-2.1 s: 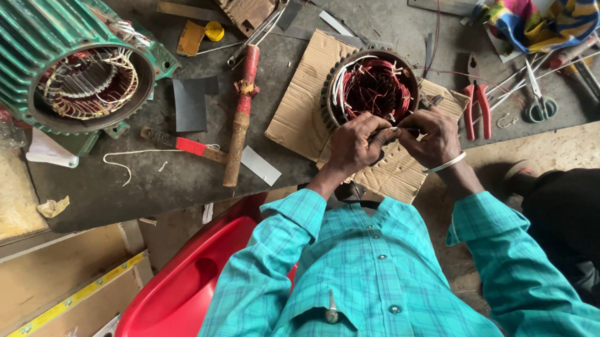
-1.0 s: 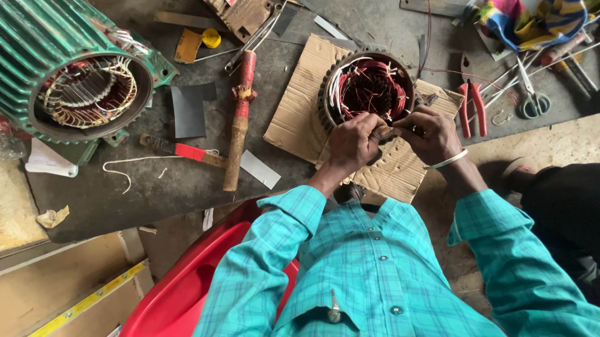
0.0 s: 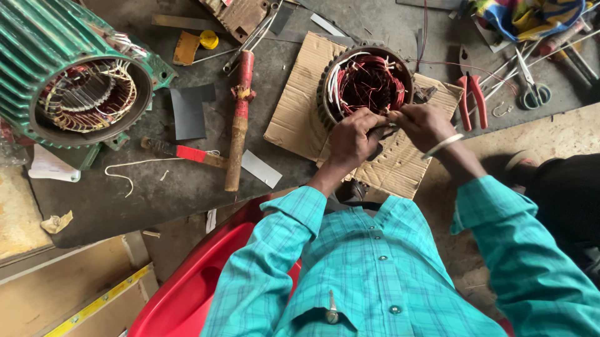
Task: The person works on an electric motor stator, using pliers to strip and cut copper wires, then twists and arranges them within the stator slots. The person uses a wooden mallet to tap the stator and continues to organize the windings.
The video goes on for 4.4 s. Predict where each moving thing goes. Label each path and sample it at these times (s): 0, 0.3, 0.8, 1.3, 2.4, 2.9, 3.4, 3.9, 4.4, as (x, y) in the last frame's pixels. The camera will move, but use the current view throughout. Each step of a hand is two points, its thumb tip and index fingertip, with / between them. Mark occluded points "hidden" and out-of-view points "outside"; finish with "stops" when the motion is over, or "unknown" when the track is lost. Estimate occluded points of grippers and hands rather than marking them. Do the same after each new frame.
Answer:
left hand: (387, 126)/(385, 120) (388, 126)/(387, 121) (390, 128)/(385, 125) (397, 126)/(391, 119) (389, 116)/(382, 121) (393, 124)/(387, 124) (375, 126)/(379, 120) (376, 125)/(379, 118) (376, 133)/(380, 125)
right hand: (394, 116)/(401, 122) (403, 129)/(403, 120) (400, 129)/(403, 123) (399, 129)/(402, 124) (404, 131)/(404, 123) (402, 130)/(404, 120) (399, 127)/(399, 125) (402, 126)/(404, 119) (399, 132)/(401, 124)

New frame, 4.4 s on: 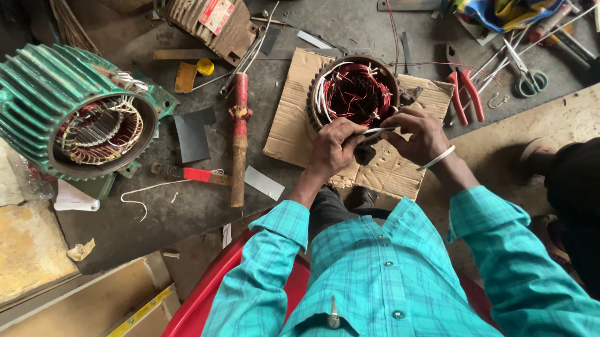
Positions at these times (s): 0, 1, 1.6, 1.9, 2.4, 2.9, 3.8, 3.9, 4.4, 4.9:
small stator with red copper windings: (353, 97) (357, 94) (357, 97) (360, 99) (351, 94) (354, 93) (345, 99) (347, 101) (343, 104) (343, 109)
short white-sleeved lead wire: (374, 131) (358, 141) (361, 142) (383, 133) (378, 123) (381, 117) (374, 121) (375, 125) (374, 122) (378, 120)
left hand: (362, 137)/(364, 129) (359, 144)/(349, 136) (358, 146)/(350, 139) (356, 146)/(350, 135) (353, 134)/(360, 126) (358, 133)/(369, 124) (354, 131)/(367, 124) (354, 132)/(365, 125) (361, 134)/(367, 128) (322, 177)/(321, 173)
right hand: (385, 134)/(385, 127) (366, 143)/(370, 138) (371, 145)/(372, 143) (441, 135)/(447, 121) (400, 113)/(394, 109) (399, 100)/(394, 90) (383, 108)/(387, 85) (383, 109)/(386, 86) (391, 113)/(393, 86) (385, 196)/(384, 193)

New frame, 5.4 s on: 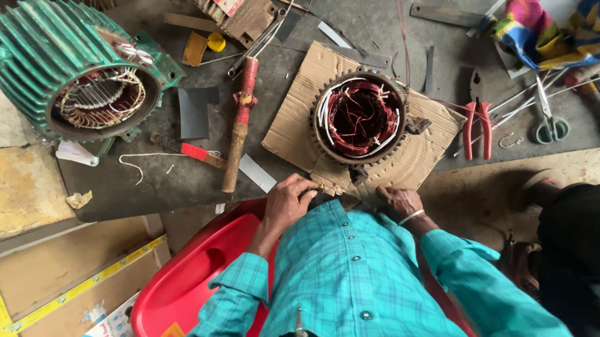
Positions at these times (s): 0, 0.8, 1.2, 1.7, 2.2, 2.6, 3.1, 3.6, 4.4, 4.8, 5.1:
small stator with red copper windings: (360, 116) (360, 116) (360, 116) (360, 116) (360, 116) (360, 116) (360, 116) (360, 116) (358, 122) (367, 122) (369, 124)
thin red copper lead wires: hidden (396, 132) (329, 168) (333, 143) (331, 150) (339, 143) (337, 145) (357, 143) hidden hidden hidden
left hand: (315, 191)/(315, 186) (398, 135)/(403, 129) (396, 157)/(403, 149) (336, 149)/(338, 147) (326, 153)/(325, 148) (339, 142)/(334, 140) (337, 144)/(331, 145) (357, 146)/(353, 138) (394, 148)/(392, 135) (333, 118)/(325, 106) (341, 110)/(333, 103)
right hand: (379, 208)/(384, 195) (384, 203)/(388, 197) (389, 204)/(390, 196) (397, 195)/(396, 189) (409, 189)/(409, 182) (375, 170)/(374, 139) (403, 142)/(414, 113) (427, 119)/(426, 101) (476, 65)/(474, 71) (411, 175)/(402, 166) (404, 104)/(404, 94)

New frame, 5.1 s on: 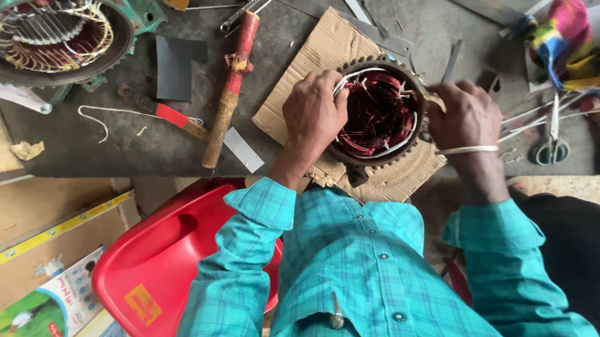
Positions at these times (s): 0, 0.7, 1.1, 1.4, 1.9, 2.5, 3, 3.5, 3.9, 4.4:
left hand: (346, 90)/(338, 79) (329, 89)/(326, 87) (330, 105)/(324, 102) (328, 105)/(322, 105) (326, 103)/(318, 100) (329, 108)/(321, 106) stops
right hand: (425, 98)/(428, 85) (412, 102)/(429, 111) (414, 98)/(431, 108) (424, 97)/(433, 102) (435, 97)/(436, 98) (419, 101)/(421, 98) (425, 98)/(427, 99) (424, 102)/(426, 100) stops

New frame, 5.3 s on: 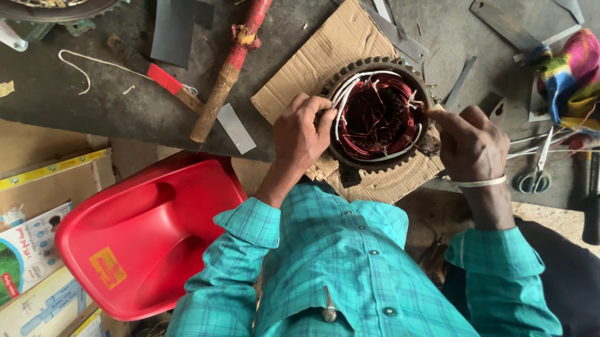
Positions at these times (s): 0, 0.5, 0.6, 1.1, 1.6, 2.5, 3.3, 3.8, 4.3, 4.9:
left hand: (333, 111)/(328, 107) (334, 112)/(328, 111) (334, 111)/(328, 111) (336, 114)/(329, 116) (334, 126)/(335, 119) (346, 105)/(337, 106) (350, 102)/(336, 100) stops
right hand: (441, 125)/(432, 116) (425, 102)/(410, 82) (417, 108)/(400, 81) (422, 112)/(401, 83) (418, 113)/(399, 88) (368, 181)/(365, 159) (362, 192)/(366, 161) (374, 182)/(382, 157) (384, 166)/(391, 159) (416, 150)/(423, 153)

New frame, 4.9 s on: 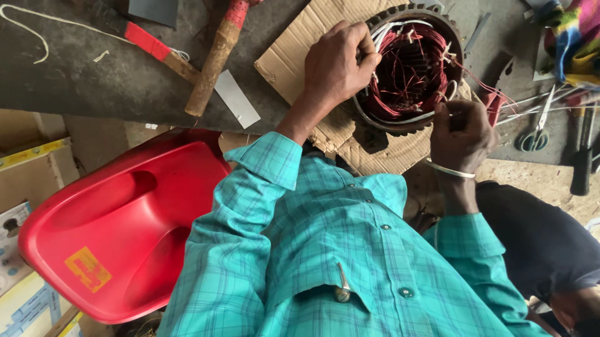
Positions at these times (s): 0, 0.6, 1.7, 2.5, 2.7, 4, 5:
small stator with red copper windings: (408, 68) (406, 70) (390, 80) stops
thin red copper lead wires: hidden hidden hidden (449, 203) (502, 223) hidden hidden
long white insulation sleeve: hidden hidden hidden hidden hidden outside (586, 158)
left hand: (379, 55)/(363, 55) (378, 55)/(361, 54) (447, 162)/(447, 150) (443, 211)/(474, 208) (488, 241)/(541, 250) (467, 139)/(477, 119) (457, 82)/(462, 84)
right hand: (441, 107)/(449, 109) (448, 104)/(458, 96) (497, 55)/(475, 54) (596, 140)/(592, 134) (555, 150)/(556, 148) outside (537, 130)/(532, 124)

